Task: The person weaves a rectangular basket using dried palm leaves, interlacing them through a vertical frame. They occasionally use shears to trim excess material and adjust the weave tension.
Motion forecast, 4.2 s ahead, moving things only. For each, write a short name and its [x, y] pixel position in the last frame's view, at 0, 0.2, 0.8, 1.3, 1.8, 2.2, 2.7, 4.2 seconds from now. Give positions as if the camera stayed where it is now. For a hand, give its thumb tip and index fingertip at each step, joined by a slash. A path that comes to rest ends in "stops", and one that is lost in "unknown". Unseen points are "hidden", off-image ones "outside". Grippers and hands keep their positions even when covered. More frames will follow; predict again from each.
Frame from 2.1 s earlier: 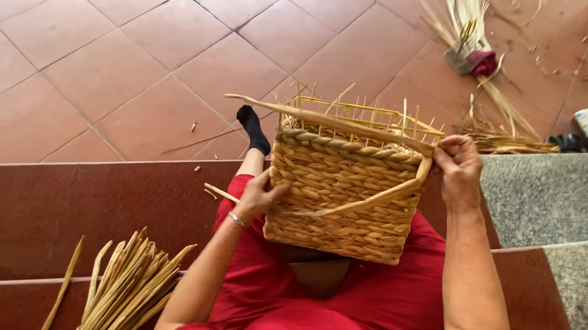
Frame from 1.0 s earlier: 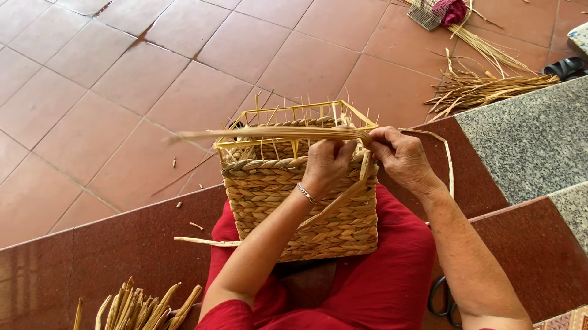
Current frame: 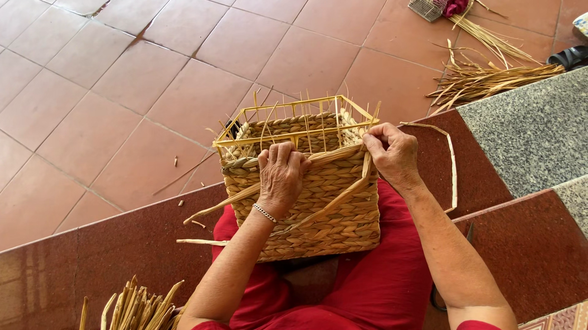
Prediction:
broad dried palm leaf strip: [276, 181] [274, 183] [259, 191] [272, 185] [278, 203] [294, 190] [299, 187] [294, 196]
greenish dried palm leaf strip: [308, 220] [335, 202] [281, 158] [280, 139] [281, 164] [275, 171] [271, 169] [231, 125]
left hand: [309, 160]/[301, 159] [332, 191]/[323, 181] [311, 169]/[321, 162] [347, 142]/[334, 137] [354, 175]/[358, 169] [290, 171]/[290, 161] [288, 195]/[293, 186] [313, 164]/[312, 146]
right hand: [367, 134]/[367, 135] [361, 136]/[369, 132] [356, 150]/[351, 142] [362, 146]/[354, 139] [351, 142]/[349, 137] [346, 143]/[350, 142] [344, 142]/[336, 138] [333, 154]/[331, 151]

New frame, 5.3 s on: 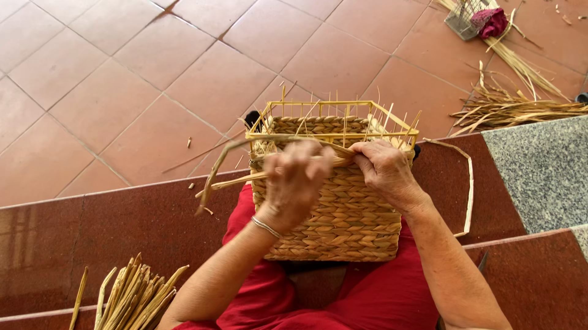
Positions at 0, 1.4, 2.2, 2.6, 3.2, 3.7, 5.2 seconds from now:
broad dried palm leaf strip: [266, 175] [309, 190] [303, 164] [344, 178] [330, 184] [335, 158] [327, 143]
greenish dried palm leaf strip: [266, 138] [285, 164] [278, 168] [278, 170] [286, 169] [287, 170] [293, 168]
left hand: [309, 166]/[323, 155] [294, 168]/[291, 158] [299, 161]/[301, 156] [337, 182]/[340, 170] [320, 147]/[327, 144] [309, 143]/[302, 140] [304, 133]/[301, 134]
right hand: [353, 155]/[351, 147] [347, 142]/[361, 129] [335, 175]/[340, 155] [341, 167]/[346, 148] [326, 169]/[335, 148] [360, 164]/[358, 154] [359, 157]/[357, 150]

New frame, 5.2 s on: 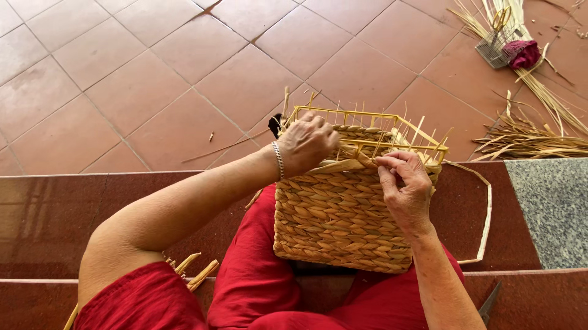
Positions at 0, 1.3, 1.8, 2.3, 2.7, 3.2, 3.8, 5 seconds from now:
broad dried palm leaf strip: [349, 149] [284, 158] [268, 161] [287, 192] [301, 196] hidden hidden hidden
greenish dried palm leaf strip: [312, 170] [303, 178] [273, 167] [265, 144] [266, 147] [275, 187] [272, 146] [282, 180]
left hand: [326, 138]/[324, 137] [281, 159]/[276, 157] [320, 162]/[322, 148] [320, 141]/[323, 148] [307, 164]/[298, 145] [311, 194]/[302, 173] [318, 170]/[315, 165] [274, 160]/[274, 154]
right hand: [380, 167]/[378, 160] [340, 159]/[338, 146] [345, 154]/[344, 149] [344, 150]/[345, 147] [331, 158]/[329, 155] [331, 144]/[330, 141] [331, 155]/[331, 149] [316, 152]/[319, 150]

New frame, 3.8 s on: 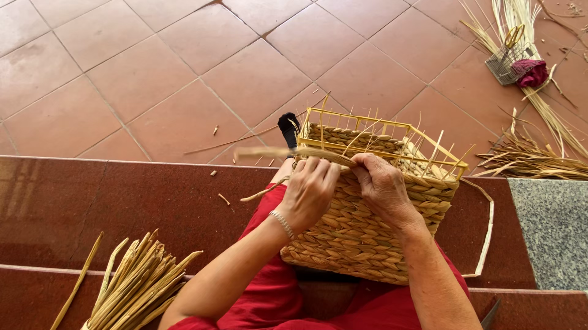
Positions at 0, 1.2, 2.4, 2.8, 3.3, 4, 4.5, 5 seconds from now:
woven rectangular basket with yellow frame: [370, 200] [366, 199] [363, 202] [363, 200] [361, 200] [331, 202] [331, 200] [351, 194]
greenish dried palm leaf strip: [294, 151] [299, 185] [227, 94] [276, 149] [263, 172] [271, 155] [269, 157] [236, 155]
slender dried palm leaf strip: hidden hidden hidden hidden hidden [143, 263] [138, 254] [300, 170]
left hand: [337, 179]/[334, 174] [293, 165]/[294, 159] [315, 150]/[314, 154] [300, 171]/[298, 151] [282, 165]/[278, 167] [159, 253]/[156, 253] [162, 222]/[165, 220] [309, 161]/[302, 157]
right hand: [353, 166]/[353, 159] [337, 161]/[340, 159] [335, 162]/[331, 156] [323, 166]/[322, 160] [327, 158]/[329, 155] [334, 153]/[334, 149] [330, 153]/[332, 149] [325, 166]/[330, 166]

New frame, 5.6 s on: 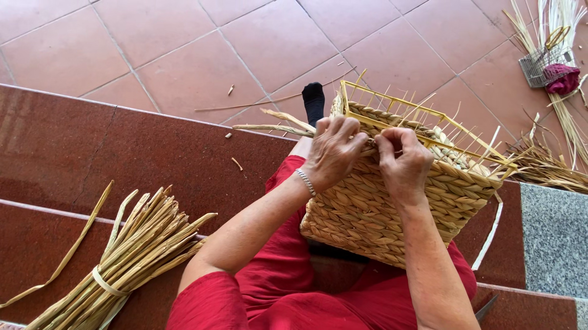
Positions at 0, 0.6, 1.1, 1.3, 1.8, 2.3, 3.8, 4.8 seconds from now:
woven rectangular basket with yellow frame: [401, 182] [402, 183] [402, 184] [403, 184] [404, 186] [405, 184] [375, 176] [406, 183]
greenish dried palm leaf strip: [299, 131] [293, 131] [308, 133] [304, 133] [308, 158] [334, 140] [328, 122] [312, 124]
slender dried palm leaf strip: [349, 142] [326, 137] [328, 124] [331, 121] [318, 132] [329, 159] [316, 155] [303, 164]
long tapered dried palm leaf strip: hidden hidden hidden hidden hidden hidden [198, 161] [284, 130]
left hand: [361, 143]/[361, 139] [338, 144]/[348, 138] [364, 136]/[351, 146] [360, 134]/[356, 134] [367, 150]/[362, 148] [330, 135]/[325, 137] [210, 150]/[209, 141] [367, 141]/[359, 139]
right hand: [377, 135]/[384, 134] [365, 142]/[365, 133] [371, 138]/[372, 134] [372, 139]/[372, 135] [361, 136]/[362, 134] [366, 139]/[367, 138] [375, 134]/[375, 135] [368, 149]/[371, 148]

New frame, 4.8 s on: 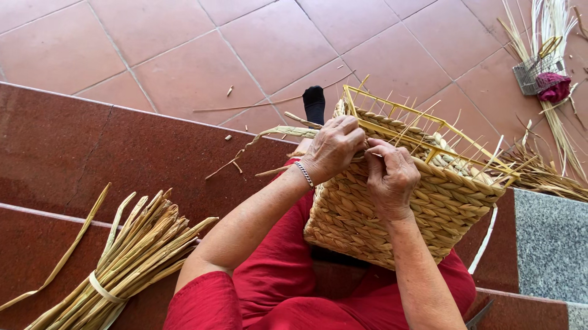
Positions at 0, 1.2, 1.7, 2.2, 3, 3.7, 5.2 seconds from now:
woven rectangular basket with yellow frame: [404, 185] [405, 181] [404, 184] [398, 184] [400, 188] [397, 192] [393, 183]
slender dried palm leaf strip: [303, 165] [300, 159] [327, 46] [387, 51] [423, 137] [378, 153] [280, 138]
long tapered dried palm leaf strip: [285, 131] [292, 130] [284, 142] [302, 161] [322, 164] [308, 164] [298, 130]
left hand: [366, 143]/[359, 141] [326, 163]/[323, 153] [345, 129]/[348, 122] [357, 130]/[366, 128] [331, 120]/[337, 114] [321, 124]/[321, 118] [325, 143]/[319, 136]
right hand: [367, 151]/[370, 150] [366, 133]/[361, 130] [361, 136]/[372, 126] [340, 148]/[359, 130] [419, 184]/[420, 177] [472, 204]/[471, 200] [356, 137]/[356, 128]

